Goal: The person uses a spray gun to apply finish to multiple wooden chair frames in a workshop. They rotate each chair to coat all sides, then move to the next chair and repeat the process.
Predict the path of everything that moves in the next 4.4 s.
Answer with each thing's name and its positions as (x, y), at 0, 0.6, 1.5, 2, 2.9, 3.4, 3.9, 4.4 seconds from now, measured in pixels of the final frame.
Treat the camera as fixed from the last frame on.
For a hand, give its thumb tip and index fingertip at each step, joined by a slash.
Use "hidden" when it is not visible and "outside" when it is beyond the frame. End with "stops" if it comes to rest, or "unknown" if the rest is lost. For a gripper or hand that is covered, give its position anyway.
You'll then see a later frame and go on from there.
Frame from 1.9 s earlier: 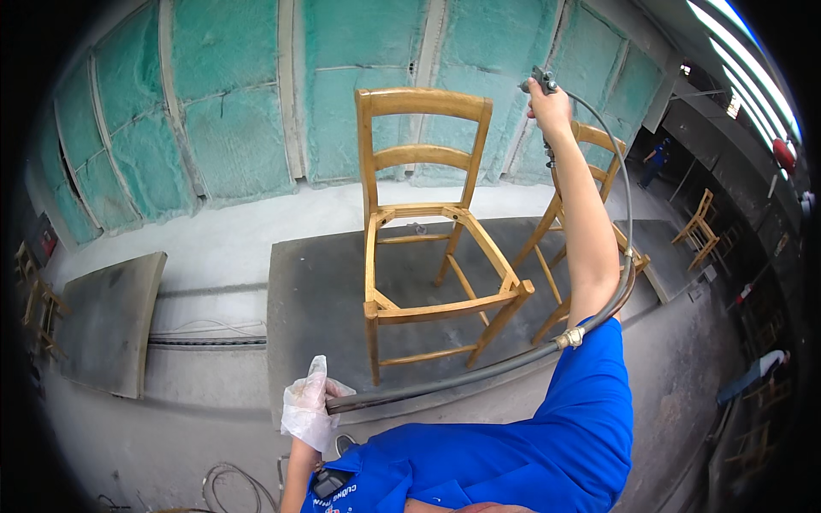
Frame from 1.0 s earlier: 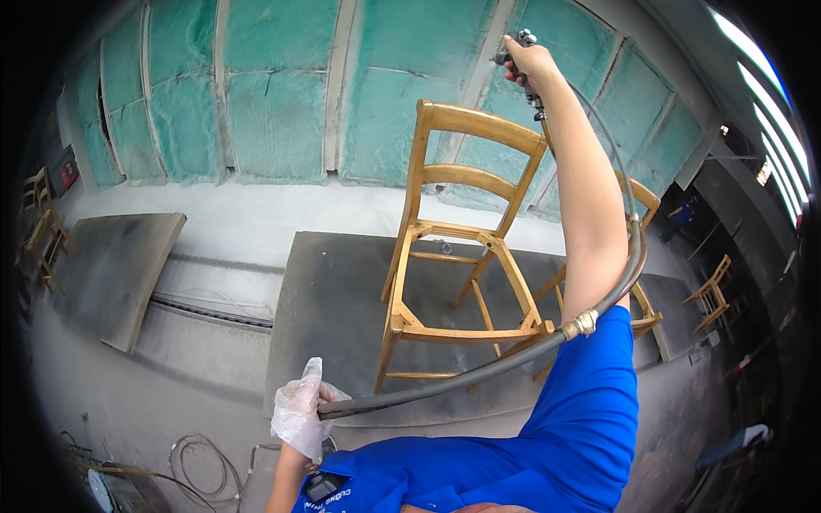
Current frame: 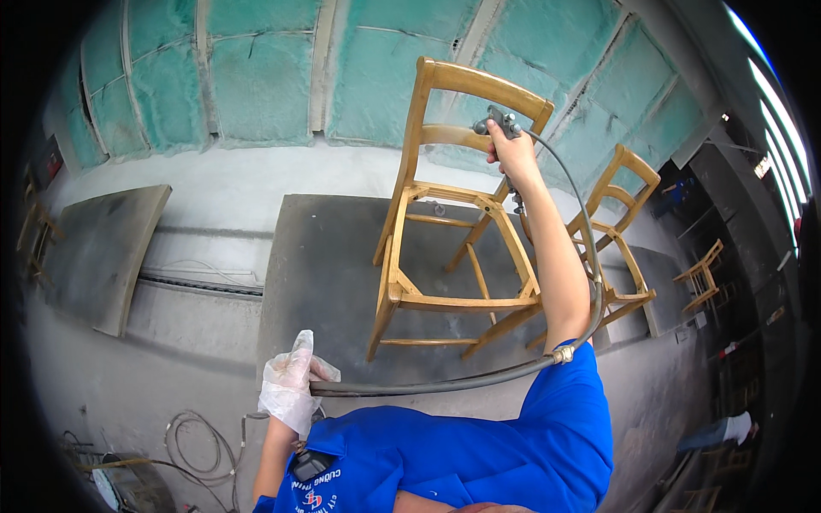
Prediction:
metal spray gun: (503, 126) (564, 162) (524, 183) (542, 176) (549, 238) (449, 222) (249, 443) outside
spray gun hose: (559, 355) (565, 387) (560, 392) (558, 394) (626, 336) (561, 320) (454, 420) (355, 451)
left hand: (303, 333)/(323, 376) (316, 334)/(326, 380) (297, 339)/(309, 384) (303, 335)/(313, 376) (382, 369)/(383, 402) (341, 409)/(359, 438) (279, 505)/(275, 475) outside/(203, 500)
right hand: (490, 122)/(491, 139) (550, 159)/(553, 165) (511, 184)/(515, 191) (532, 180)/(542, 170) (538, 249)/(543, 246) (446, 233)/(448, 233) (257, 457)/(245, 442) outside

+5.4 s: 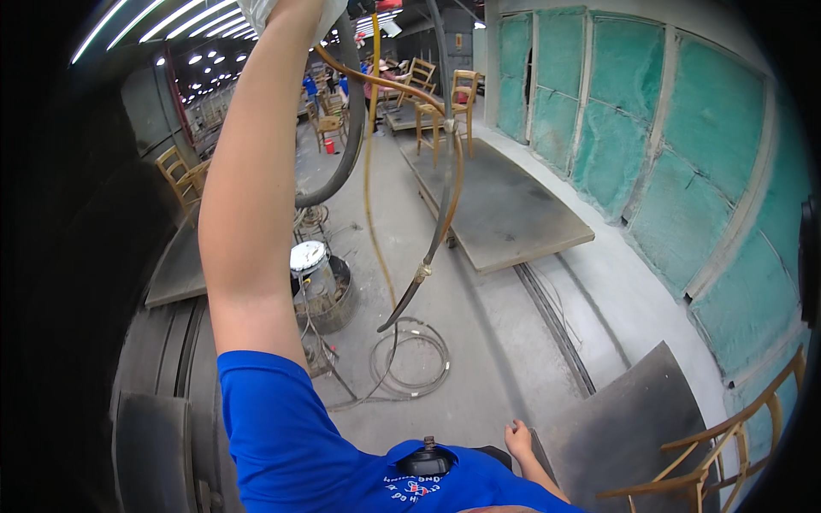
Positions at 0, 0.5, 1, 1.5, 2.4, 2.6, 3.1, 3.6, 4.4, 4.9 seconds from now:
spray gun hose: (425, 271) (423, 254) (453, 238) (447, 223) (462, 220) stops
left hand: outside outside outside/(307, 1) (335, 34)/(299, 26) (415, 415)/(417, 420) (412, 415)/(415, 420) (414, 409)/(417, 414) (409, 394)/(417, 401) (444, 357)/(461, 357) (444, 357)/(463, 358)
right hand: (506, 428)/(514, 422) (512, 440)/(518, 438) (511, 443)/(516, 442) (513, 465)/(515, 469) (513, 452)/(519, 455) (513, 451)/(521, 453) (517, 452)/(527, 454) (534, 470)/(533, 472) (450, 399)/(477, 348) (448, 409)/(483, 353)

